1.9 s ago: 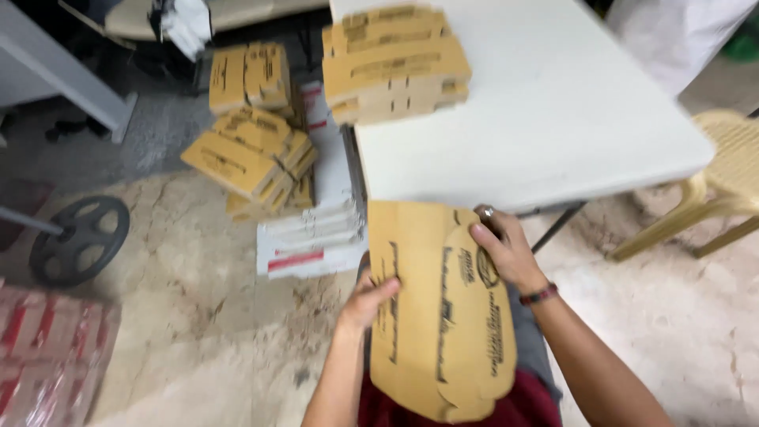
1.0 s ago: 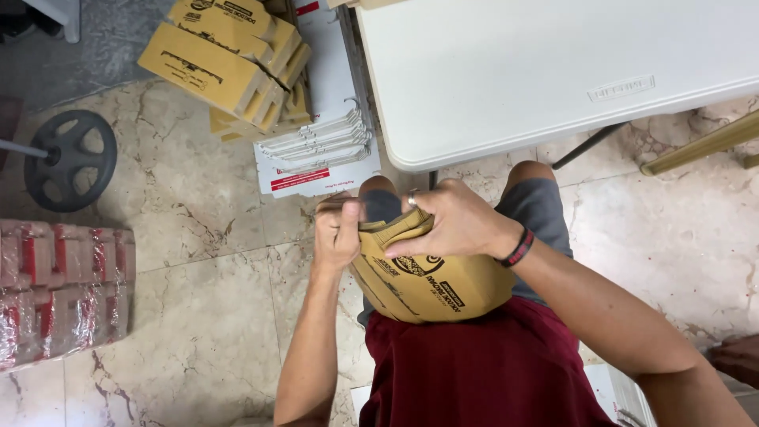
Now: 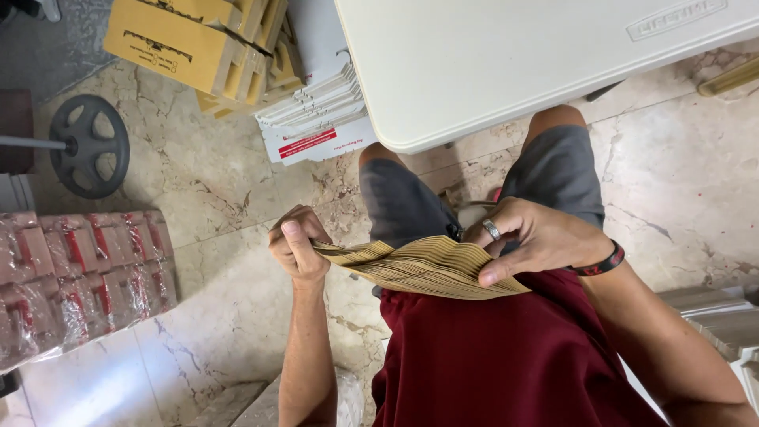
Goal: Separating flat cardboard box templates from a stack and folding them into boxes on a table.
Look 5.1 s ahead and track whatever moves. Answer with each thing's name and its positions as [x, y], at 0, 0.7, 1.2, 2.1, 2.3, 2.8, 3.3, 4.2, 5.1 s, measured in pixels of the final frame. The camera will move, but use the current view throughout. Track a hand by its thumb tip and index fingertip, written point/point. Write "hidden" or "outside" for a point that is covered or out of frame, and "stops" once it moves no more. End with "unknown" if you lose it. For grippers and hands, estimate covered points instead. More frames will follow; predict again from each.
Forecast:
left hand: [286, 221]/[324, 254] [288, 225]/[325, 255] [289, 226]/[327, 256] [293, 225]/[328, 255] [293, 226]/[328, 256] [293, 225]/[331, 255] [296, 219]/[332, 250] stops
right hand: [474, 288]/[453, 272] [473, 260]/[445, 217] [467, 287]/[443, 253] [461, 291]/[437, 255] [463, 286]/[440, 253] [466, 278]/[442, 251] [461, 303]/[435, 248] [457, 301]/[433, 251] [458, 257]/[434, 247]

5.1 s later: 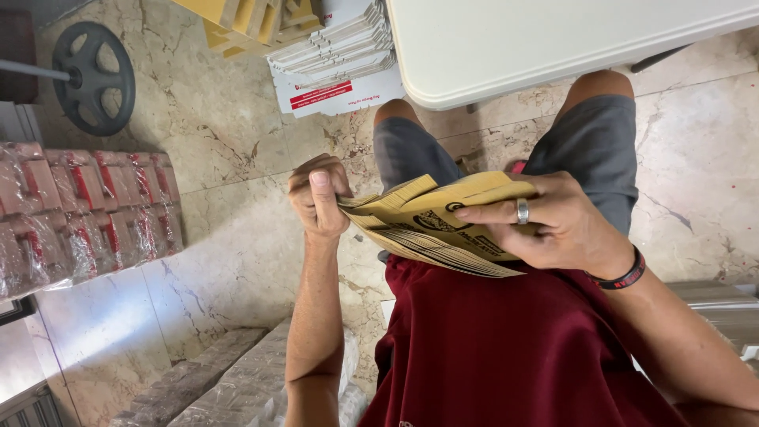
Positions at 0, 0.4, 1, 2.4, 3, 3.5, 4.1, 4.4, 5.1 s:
thick bundle of brown printed box templates: [439, 224] [440, 223] [439, 223] [438, 222] [436, 217] [439, 212] [456, 204] [408, 217] [463, 177]
thin bundle of brown printed box templates: hidden hidden hidden hidden hidden hidden [391, 247] [602, 124] outside
left hand: [315, 172]/[345, 208] [315, 171]/[346, 206] [316, 172]/[345, 207] [324, 175]/[338, 207] [328, 174]/[340, 205] [333, 174]/[341, 204] [405, 182]/[397, 134] [362, 184]/[378, 163] [336, 218]/[344, 172]
right hand: [484, 228]/[460, 214] [473, 264]/[464, 217] [476, 243]/[466, 205] [467, 219]/[458, 197] [463, 263]/[452, 202] [462, 203]/[453, 207] [461, 276]/[448, 260] [740, 152]/outside outside

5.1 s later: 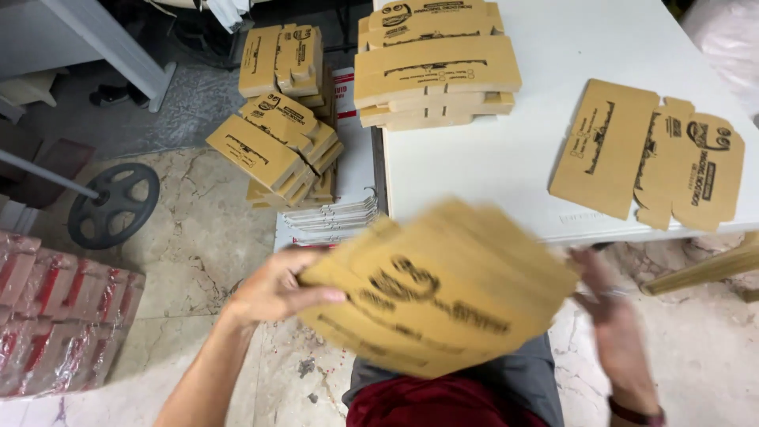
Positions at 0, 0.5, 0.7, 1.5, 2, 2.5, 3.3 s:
thick bundle of brown printed box templates: [433, 291] [471, 165] [475, 182] [443, 6] [436, 41] [438, 55] [426, 36]
left hand: [346, 306]/[358, 275] [407, 213]/[397, 184] [399, 218]/[365, 171] [374, 48]/[353, 18] [360, 52]/[323, 36] outside [381, 42]/[359, 80]
right hand: [603, 323]/[589, 254] [531, 205]/[551, 213] [526, 200]/[549, 199] [531, 24]/outside [536, 36]/[543, 37] [448, 120]/[453, 123] [491, 36]/[499, 67]

